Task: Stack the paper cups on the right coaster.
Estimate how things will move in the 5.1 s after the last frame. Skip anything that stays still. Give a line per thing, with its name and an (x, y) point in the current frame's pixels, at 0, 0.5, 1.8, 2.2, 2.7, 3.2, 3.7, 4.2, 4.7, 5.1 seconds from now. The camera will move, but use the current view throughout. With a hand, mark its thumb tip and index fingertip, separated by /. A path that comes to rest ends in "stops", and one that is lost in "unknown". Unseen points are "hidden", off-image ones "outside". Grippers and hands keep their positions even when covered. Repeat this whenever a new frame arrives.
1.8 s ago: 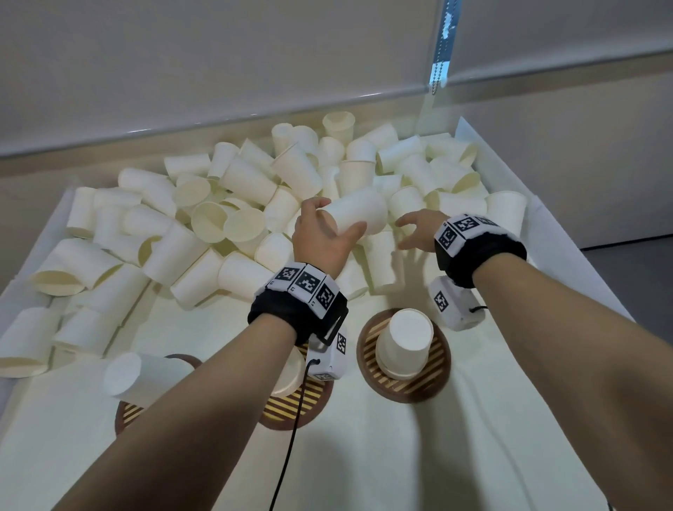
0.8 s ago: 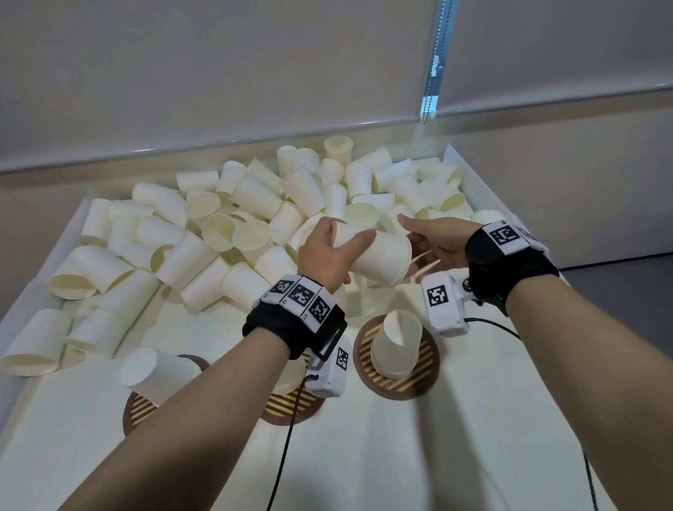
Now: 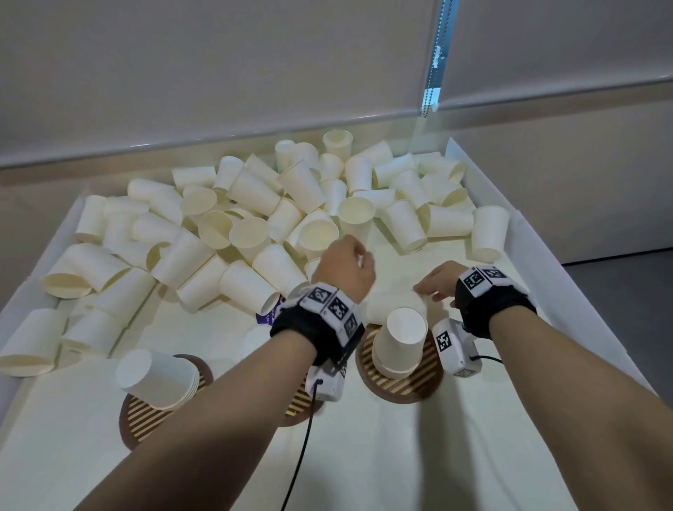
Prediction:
white paper cup: (329, 274) (324, 269) (439, 299) (403, 337) (402, 345) stops
white paper cup: (317, 238) (317, 238) (317, 238) (317, 238) (317, 238) (335, 234) (352, 230) (334, 255) (290, 244) (272, 265)
white paper cup: (355, 217) (355, 217) (355, 217) (355, 217) (355, 217) (355, 217) (382, 179) (326, 182) (340, 190) (291, 265)
left hand: (369, 249)/(362, 249) (335, 299)/(321, 275) (474, 311)/(460, 268) (448, 321)/(431, 299) (337, 263)/(338, 257) (335, 216)/(333, 211) (349, 206)/(342, 212) (347, 225)/(308, 201) (294, 251)/(272, 245) (279, 255)/(251, 237)
right hand: (415, 289)/(426, 294) (413, 293)/(415, 287) (441, 281)/(441, 294) (431, 276)/(429, 284) (409, 245)/(404, 241) (373, 240)/(361, 228) (378, 179)/(386, 177) (334, 212)/(332, 208) (355, 179)/(349, 184) (306, 233)/(301, 252)

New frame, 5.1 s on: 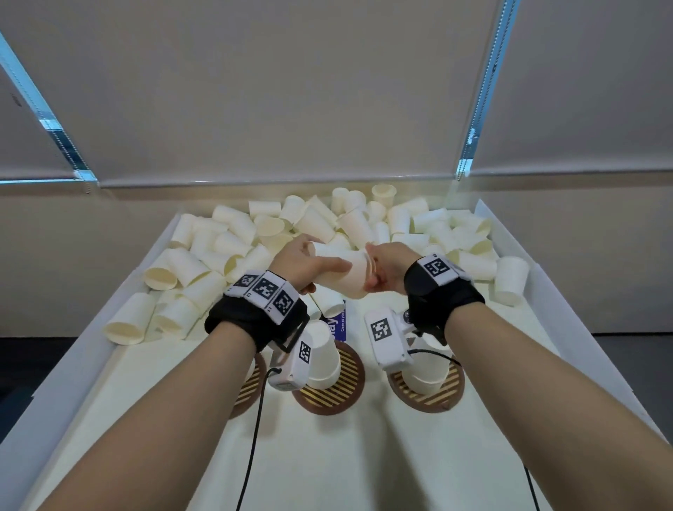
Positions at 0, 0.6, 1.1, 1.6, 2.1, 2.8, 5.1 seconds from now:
white paper cup: (341, 270) (323, 313) (329, 342) (322, 340) (322, 340) (322, 340) hidden
white paper cup: (353, 272) (323, 320) (329, 348) hidden hidden hidden hidden
white paper cup: (299, 299) (299, 299) (299, 299) (299, 299) (308, 293) (303, 270) hidden
white paper cup: (323, 289) (323, 289) (323, 289) (323, 289) (333, 294) (343, 248) (220, 335)
left hand: (348, 261)/(327, 249) (340, 303)/(327, 276) (341, 349)/(336, 312) (303, 294)/(285, 283) (312, 294)/(289, 275) (313, 289)/(291, 261) (205, 311)/(211, 299)
right hand: (367, 251)/(362, 263) (351, 300)/(353, 317) (354, 302)/(352, 312) (330, 274)/(331, 275) (333, 287)/(324, 269) (369, 226)/(362, 235) (256, 279)/(267, 275)

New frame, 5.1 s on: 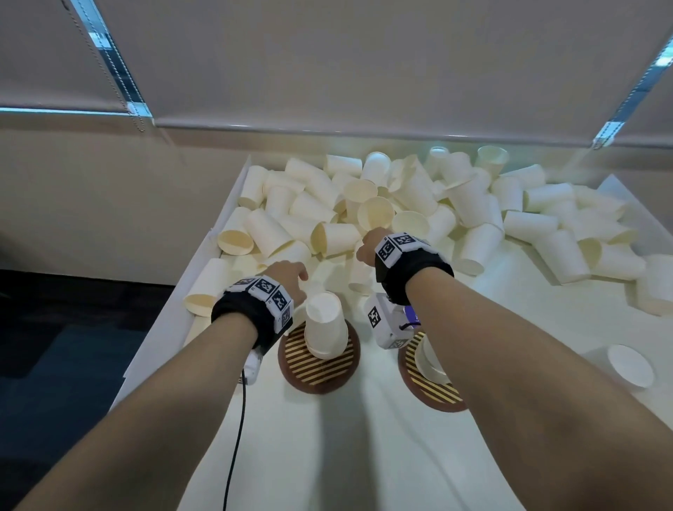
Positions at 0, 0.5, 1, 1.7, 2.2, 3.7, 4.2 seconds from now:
white paper cup: (324, 276) (316, 275) (297, 238) (301, 245) (328, 326) stops
white paper cup: (362, 272) (357, 279) (351, 249) (312, 253) (328, 337) hidden hidden
white paper cup: (209, 287) (209, 287) (209, 287) (209, 287) (209, 287) (219, 275) (295, 224)
left hand: (301, 291)/(303, 276) (319, 298)/(312, 254) (302, 228)/(268, 213) (299, 215)/(270, 214) (353, 310)/(331, 307) (226, 286)/(214, 279) (260, 220)/(269, 209)
right hand: (366, 260)/(371, 254) (369, 261)/(375, 242) (377, 235)/(377, 240) (336, 244)/(332, 259) (355, 287)/(355, 291) (343, 267)/(353, 238) (358, 267)/(362, 240)

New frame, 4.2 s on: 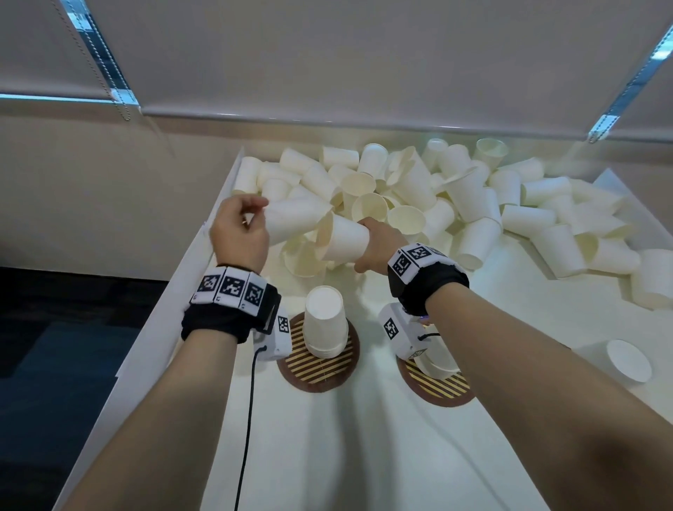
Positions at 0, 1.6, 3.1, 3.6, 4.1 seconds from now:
white paper cup: (341, 238) (324, 319) stops
white paper cup: (304, 259) (304, 259) (345, 207) (405, 234) (472, 268)
white paper cup: hidden (367, 288) (365, 265) (413, 313) (480, 297)
left hand: (257, 214)/(267, 202) (297, 280)/(303, 264) (334, 199)/(323, 209) (388, 193)/(359, 232) (478, 297)/(461, 274)
right hand: (359, 263)/(361, 234) (385, 288)/(371, 266) (378, 261)/(375, 238) (439, 275)/(431, 290) (486, 245)/(502, 273)

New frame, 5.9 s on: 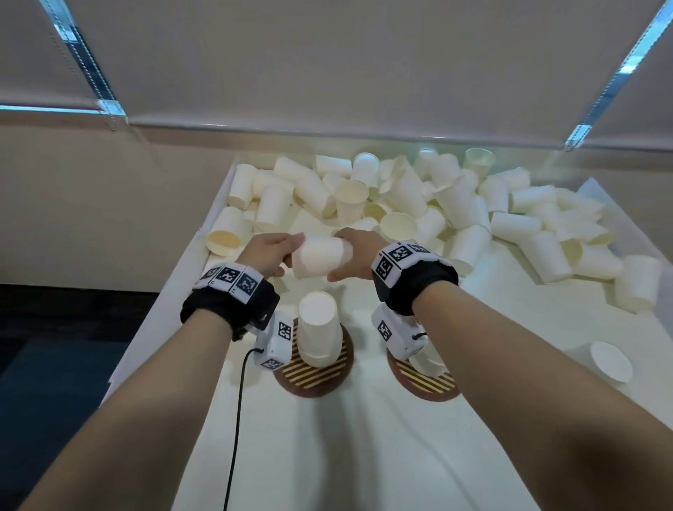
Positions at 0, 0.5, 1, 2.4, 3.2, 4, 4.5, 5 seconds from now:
white paper cup: (321, 257) (342, 260) (327, 225) (324, 321) stops
white paper cup: (255, 274) (264, 283) (306, 229) hidden hidden hidden hidden hidden
white paper cup: hidden hidden hidden (298, 242) (306, 223) (411, 219) (475, 260) (476, 272)
white paper cup: (397, 228) (397, 228) (397, 228) (397, 228) (417, 194) (421, 219) (489, 271) (515, 290)
left hand: (301, 233)/(304, 249) (245, 269)/(263, 257) (296, 230)/(307, 205) (275, 228)/(279, 224) (278, 227)/(290, 204) (448, 265)/(424, 203) (452, 312)/(452, 254) (526, 315)/(507, 249)
right hand: (331, 277)/(339, 238) (365, 274)/(357, 240) (325, 240)/(332, 197) (333, 267)/(337, 211) (371, 202)/(385, 219) (439, 204)/(437, 228) (554, 229)/(508, 223) (516, 259)/(500, 259)

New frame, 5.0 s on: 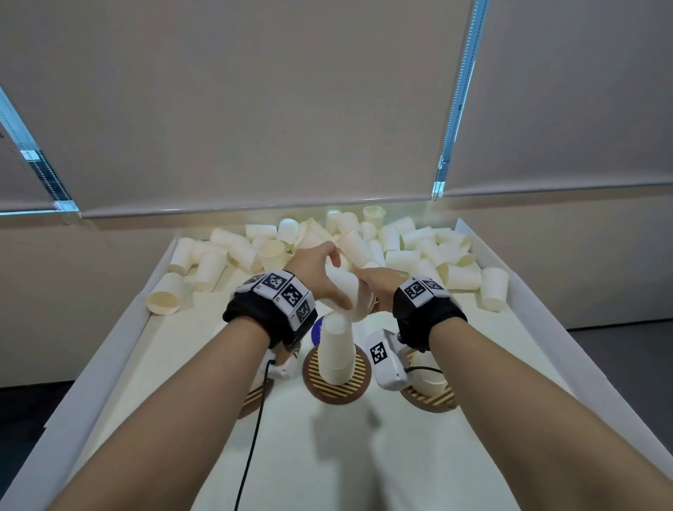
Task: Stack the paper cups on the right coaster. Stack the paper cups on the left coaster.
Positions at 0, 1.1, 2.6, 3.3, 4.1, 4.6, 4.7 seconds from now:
white paper cup: (347, 292) (331, 325) (326, 316) stops
white paper cup: hidden (358, 244) (357, 245) (392, 232) (434, 310) (423, 318) (416, 309)
white paper cup: (366, 281) (366, 281) (368, 278) (395, 241) (431, 321) (420, 327) (413, 318)
left hand: (350, 307)/(336, 267) (331, 323)/(325, 295) (354, 230)/(342, 240) (407, 262)/(369, 216) (449, 305)/(434, 282) (426, 321)/(421, 299) (417, 312)/(411, 290)
right hand: (350, 274)/(352, 278) (411, 336)/(409, 312) (370, 258)/(371, 258) (392, 215)/(396, 235) (475, 319)/(469, 320) (442, 333)/(443, 334) (440, 315)/(442, 315)

